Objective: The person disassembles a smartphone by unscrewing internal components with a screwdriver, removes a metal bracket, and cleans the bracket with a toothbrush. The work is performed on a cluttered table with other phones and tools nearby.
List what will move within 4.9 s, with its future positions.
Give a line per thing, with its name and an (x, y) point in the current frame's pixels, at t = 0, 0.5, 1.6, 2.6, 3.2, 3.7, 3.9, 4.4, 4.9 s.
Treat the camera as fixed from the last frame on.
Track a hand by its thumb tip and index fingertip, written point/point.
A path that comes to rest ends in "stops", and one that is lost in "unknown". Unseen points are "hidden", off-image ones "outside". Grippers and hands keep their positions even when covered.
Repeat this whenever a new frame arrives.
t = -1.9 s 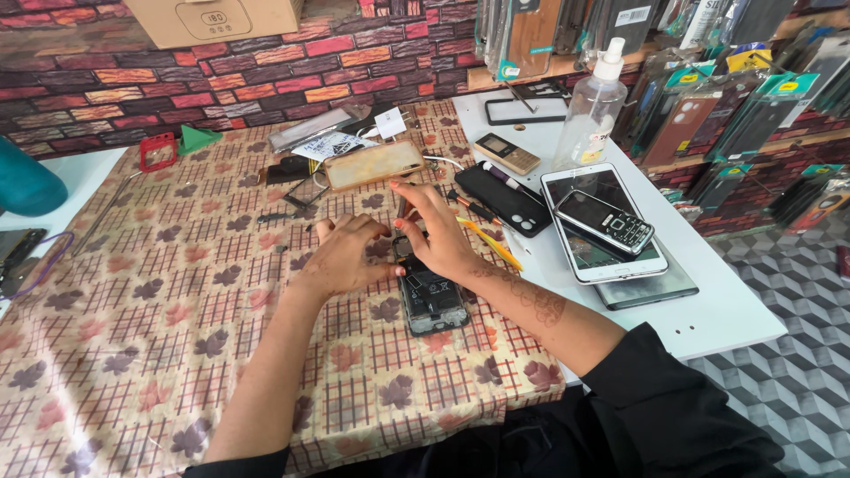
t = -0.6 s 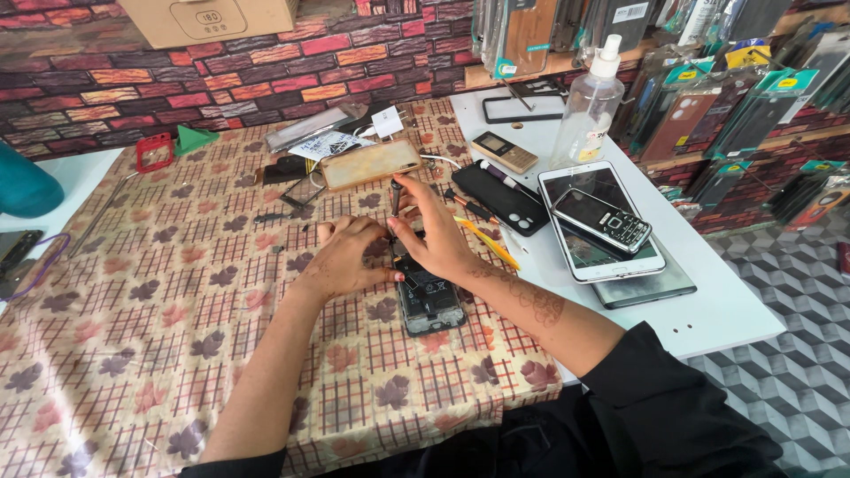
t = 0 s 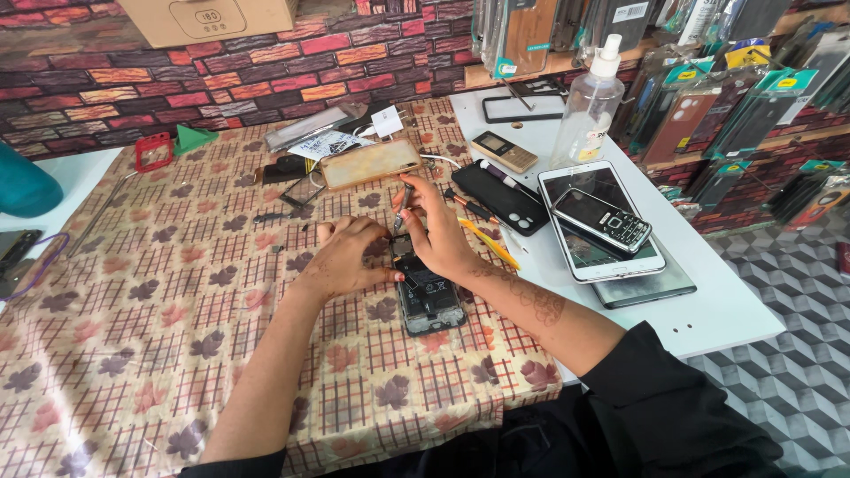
silver precision screwdriver: (404, 207) (415, 194) (425, 200) (423, 213) (436, 218) (438, 213) (439, 218) (436, 215) (435, 207)
left hand: (400, 286)/(384, 239) (376, 246)/(389, 236) (371, 254)/(389, 239) (375, 251)/(387, 233) (370, 244)/(380, 231) (363, 250)/(361, 243) (368, 254)/(363, 251) (363, 260)/(359, 259) (364, 261)/(361, 259)
right hand: (402, 212)/(402, 177) (412, 196)/(421, 160) (423, 213)/(416, 178) (421, 215)/(408, 195) (438, 207)/(429, 193) (444, 199)/(441, 185) (436, 211)/(436, 190) (435, 206)/(430, 185) (434, 197)/(429, 175)

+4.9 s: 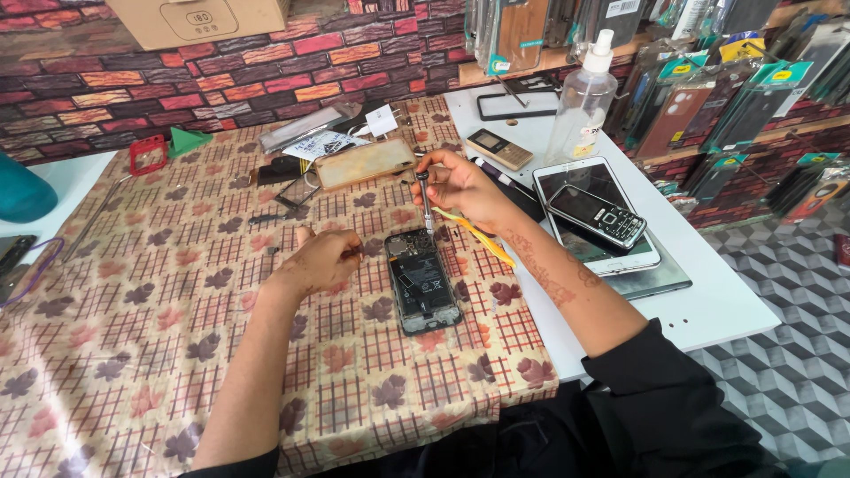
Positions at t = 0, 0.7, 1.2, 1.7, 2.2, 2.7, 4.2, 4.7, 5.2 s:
left hand: (357, 260)/(354, 258) (363, 259)/(355, 252) (380, 247)/(365, 246) (420, 280)/(422, 252) (419, 281)/(425, 254) (420, 282)/(426, 253) (417, 273)/(423, 253) (420, 275)/(424, 253) (416, 267)/(424, 253)
right hand: (426, 194)/(420, 173) (427, 202)/(419, 174) (419, 211)/(411, 178) (420, 204)/(409, 176) (422, 200)/(410, 172) (418, 205)/(410, 171) (424, 203)/(407, 172) (423, 204)/(405, 175) (418, 212)/(408, 170)

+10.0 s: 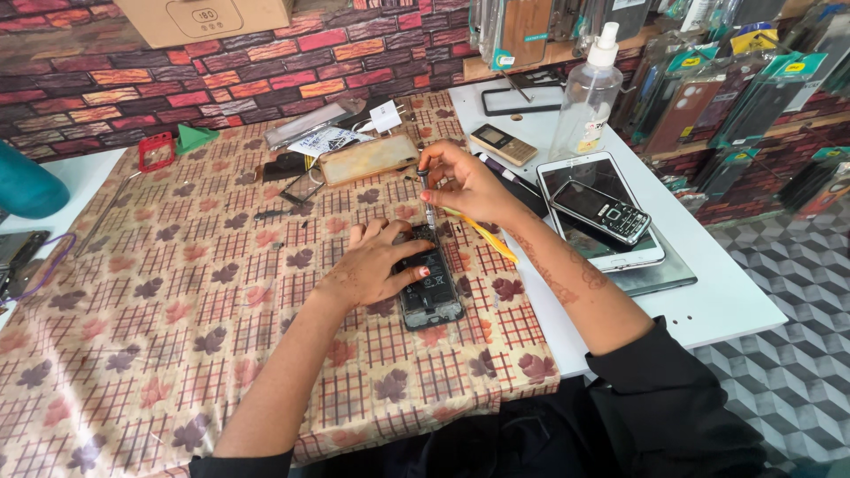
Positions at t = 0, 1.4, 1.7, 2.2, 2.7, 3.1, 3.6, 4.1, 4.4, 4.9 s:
silver precision screwdriver: (428, 202) (433, 199) (440, 200) (465, 158) (442, 149) (442, 149) (444, 180) (430, 190) stops
left hand: (423, 274)/(429, 249) (426, 282)/(429, 249) (427, 282)/(429, 248) (425, 245)/(431, 233) (428, 257)/(431, 252) (421, 251)/(431, 244) (362, 258)/(366, 245) (356, 265)/(359, 244) (380, 252)/(375, 238) (406, 297)/(394, 219)
right hand: (423, 201)/(423, 171) (433, 191)/(433, 166) (443, 188)/(439, 161) (469, 143)/(476, 121) (451, 156)/(446, 140) (450, 158)/(448, 138) (445, 165)/(452, 143) (428, 175)/(439, 154) stops

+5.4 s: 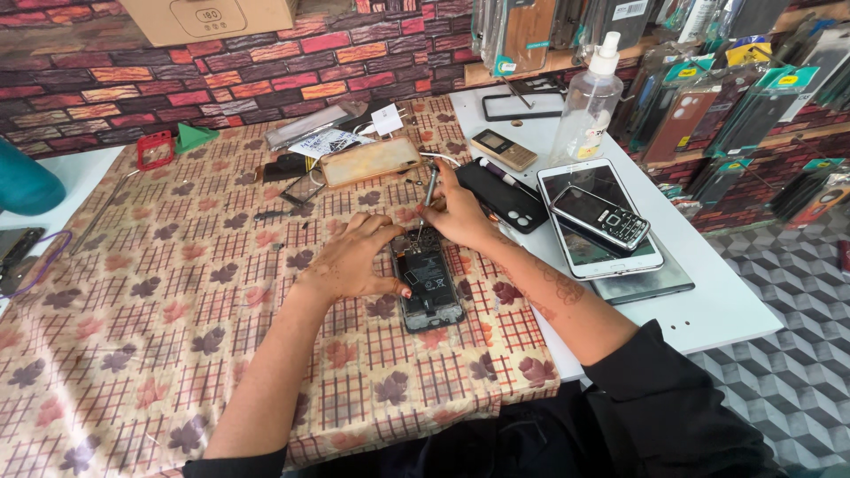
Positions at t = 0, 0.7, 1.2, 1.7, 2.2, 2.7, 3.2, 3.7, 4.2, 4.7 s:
silver precision screwdriver: (429, 197) (433, 198) (427, 195) (429, 197) (418, 193) (424, 200) (445, 179) (450, 235) stops
small metal bracket plate: (416, 242) (416, 242) (416, 242) (416, 242) (416, 242) (416, 242) (414, 255) (416, 267) (388, 222) (370, 211)
yellow toothbrush: (481, 233) (481, 233) (481, 233) (481, 233) (481, 233) (481, 233) (481, 233) (479, 231) (469, 206) (435, 204)
left hand: (406, 301)/(401, 229) (406, 299)/(404, 231) (406, 300)/(405, 233) (406, 301)/(404, 232) (407, 301)/(402, 230) (412, 295)/(409, 227) (404, 273)/(412, 230) (404, 273)/(408, 258) (380, 220)/(385, 211) (371, 216)/(371, 201)
right hand: (421, 210)/(443, 157) (426, 200)/(441, 166) (423, 203)/(436, 157) (425, 207)/(441, 160) (417, 210)/(421, 156) (419, 209)/(427, 166) (442, 189)/(448, 143) (441, 211)/(444, 185) (457, 196)/(452, 189) (429, 211)/(425, 201)

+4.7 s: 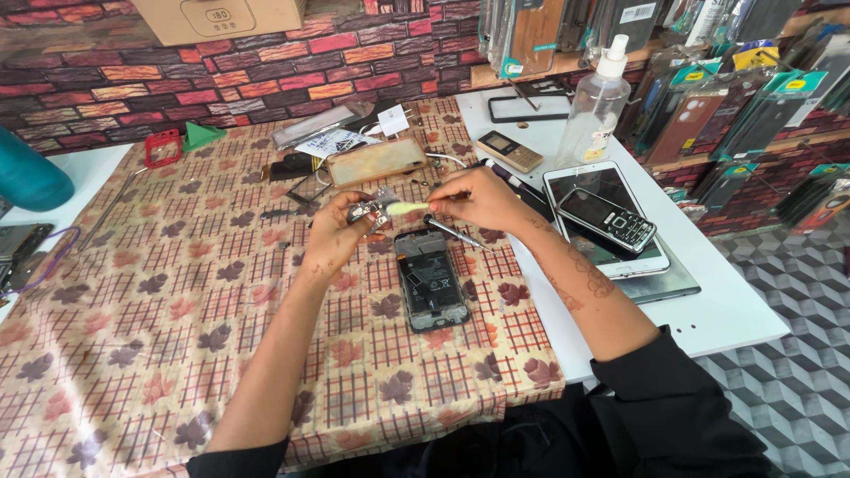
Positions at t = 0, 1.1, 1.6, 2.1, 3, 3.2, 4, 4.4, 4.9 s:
small metal bracket plate: (373, 210) (389, 222) (384, 226) (380, 228) (397, 226) (390, 229) (386, 238) stops
yellow toothbrush: (438, 203) (433, 215) (431, 213) (432, 214) (427, 224) (424, 224) (415, 221) (419, 228) (419, 219)
left hand: (374, 215)/(374, 200) (372, 225)/(389, 215) (368, 227)/(382, 217) (368, 222)/(383, 218) (376, 229)/(390, 223) (375, 224)/(389, 221) (378, 261)/(391, 227) (377, 262)/(393, 228) (378, 263)/(395, 233)
right hand: (432, 211)/(428, 201) (423, 225)/(421, 216) (428, 221)/(437, 202) (429, 223)/(440, 203) (415, 240)/(435, 218) (413, 239)/(430, 218) (408, 228)/(425, 214) (412, 239)/(426, 221) (413, 228)/(430, 211)

